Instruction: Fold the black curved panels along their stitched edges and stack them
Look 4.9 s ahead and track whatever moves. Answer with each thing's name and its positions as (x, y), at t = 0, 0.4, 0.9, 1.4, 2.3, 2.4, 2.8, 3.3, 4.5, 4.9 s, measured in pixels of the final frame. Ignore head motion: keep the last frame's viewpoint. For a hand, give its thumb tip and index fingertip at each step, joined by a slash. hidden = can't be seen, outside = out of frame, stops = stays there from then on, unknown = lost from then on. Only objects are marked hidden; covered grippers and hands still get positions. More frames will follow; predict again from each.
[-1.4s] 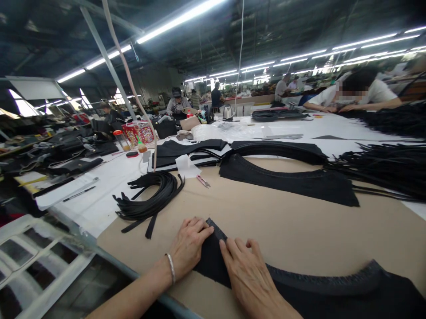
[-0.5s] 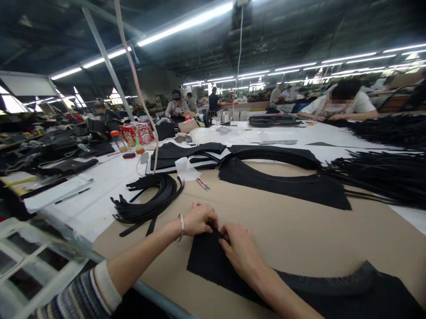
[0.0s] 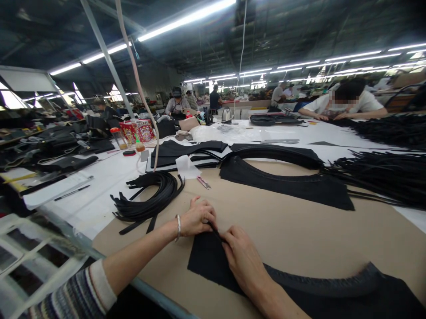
black curved fabric panel: (293, 292) (291, 293) (290, 290) (284, 282) (215, 265) (216, 266) (239, 284) (276, 300) (279, 305) (266, 300)
left hand: (212, 230)/(216, 231) (205, 229)/(217, 234) (197, 235)/(212, 236) (198, 239)/(211, 235) (196, 242)/(208, 236) (196, 243)/(208, 236) (198, 243)/(209, 237) (194, 238)/(211, 237) (228, 250)/(238, 255) (231, 248)/(243, 258)
right hand: (226, 242)/(218, 240) (228, 248)/(218, 241) (230, 248)/(217, 240) (219, 237)/(210, 232) (218, 237)/(205, 230) (217, 236)/(206, 231) (220, 235)/(205, 225) (243, 254)/(235, 241) (248, 263)/(245, 262) (251, 265)/(244, 262)

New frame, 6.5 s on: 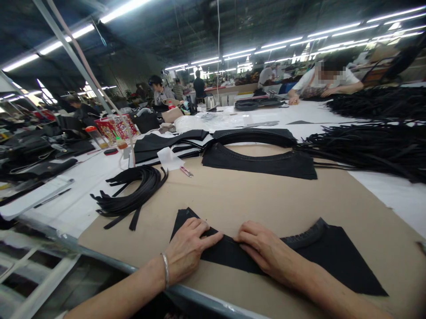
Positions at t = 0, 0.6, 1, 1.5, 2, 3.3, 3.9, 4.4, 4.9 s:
black curved fabric panel: (245, 261) (251, 261) (259, 263) (259, 263) (266, 264) (281, 270) (278, 290) (238, 265) (242, 267)
left hand: (204, 242)/(225, 234) (207, 251)/(231, 236) (205, 248)/(231, 238) (218, 251)/(238, 239) (243, 263)/(259, 244) (259, 266)/(281, 252) (266, 275)/(288, 267) (272, 282)/(291, 267) (280, 276)/(303, 267)
right hand: (241, 244)/(239, 253) (256, 249)/(248, 254) (267, 253)/(259, 257) (268, 252)/(261, 258) (273, 256)/(269, 253) (306, 260)/(297, 261) (300, 275)/(296, 275) (319, 273)/(307, 276) (337, 274)/(325, 276)

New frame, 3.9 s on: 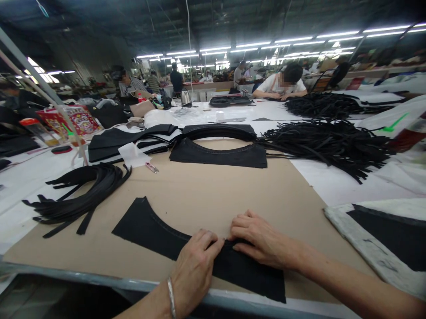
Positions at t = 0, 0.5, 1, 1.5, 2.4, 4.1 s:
black curved fabric panel: (218, 262) (187, 248) (190, 249) (194, 252) (192, 253) (205, 204)
left hand: (210, 252)/(229, 242) (216, 257)/(233, 242) (224, 251)/(243, 240) (233, 250)/(253, 238) (239, 251)/(257, 237) (163, 202)/(171, 198)
right hand: (236, 246)/(235, 247) (250, 241)/(243, 246) (263, 240)/(256, 244) (275, 239)/(261, 241) (289, 250)/(262, 236) (251, 191)/(245, 192)

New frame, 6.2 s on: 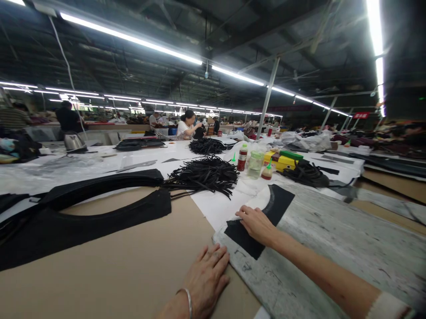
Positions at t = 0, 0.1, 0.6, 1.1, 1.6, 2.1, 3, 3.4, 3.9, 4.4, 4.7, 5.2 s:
right hand: (243, 220)/(237, 219) (245, 221)/(238, 217) (246, 224)/(240, 220) (237, 221)/(233, 219) (230, 219)/(227, 221) (243, 238)/(242, 238) (229, 230)/(230, 233) (230, 230)/(230, 233) (233, 227)/(233, 231) (231, 227)/(231, 231) (231, 228)/(230, 232) (237, 225)/(237, 228)

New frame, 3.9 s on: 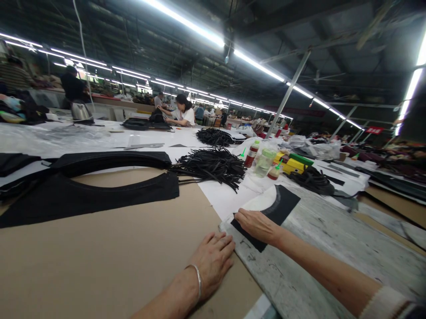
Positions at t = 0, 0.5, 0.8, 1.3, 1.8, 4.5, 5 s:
black curved fabric panel: (271, 218) (271, 218) (271, 218) (271, 218) (271, 218) (257, 236) (259, 236)
right hand: (241, 219)/(240, 223) (239, 219)/(238, 222) (239, 219)/(237, 223) (247, 218)/(245, 221) (274, 235)/(269, 232) (283, 189)/(286, 187) (286, 187)/(290, 185)

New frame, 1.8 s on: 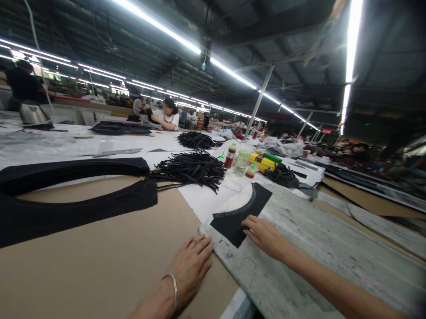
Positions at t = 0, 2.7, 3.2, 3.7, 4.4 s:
black curved fabric panel: (244, 218) (242, 226) (242, 225) (244, 224) (245, 199)
right hand: (248, 229)/(245, 227) (259, 186)/(261, 183) (261, 183)/(264, 181) (260, 185)/(263, 184) (239, 150)/(238, 154)

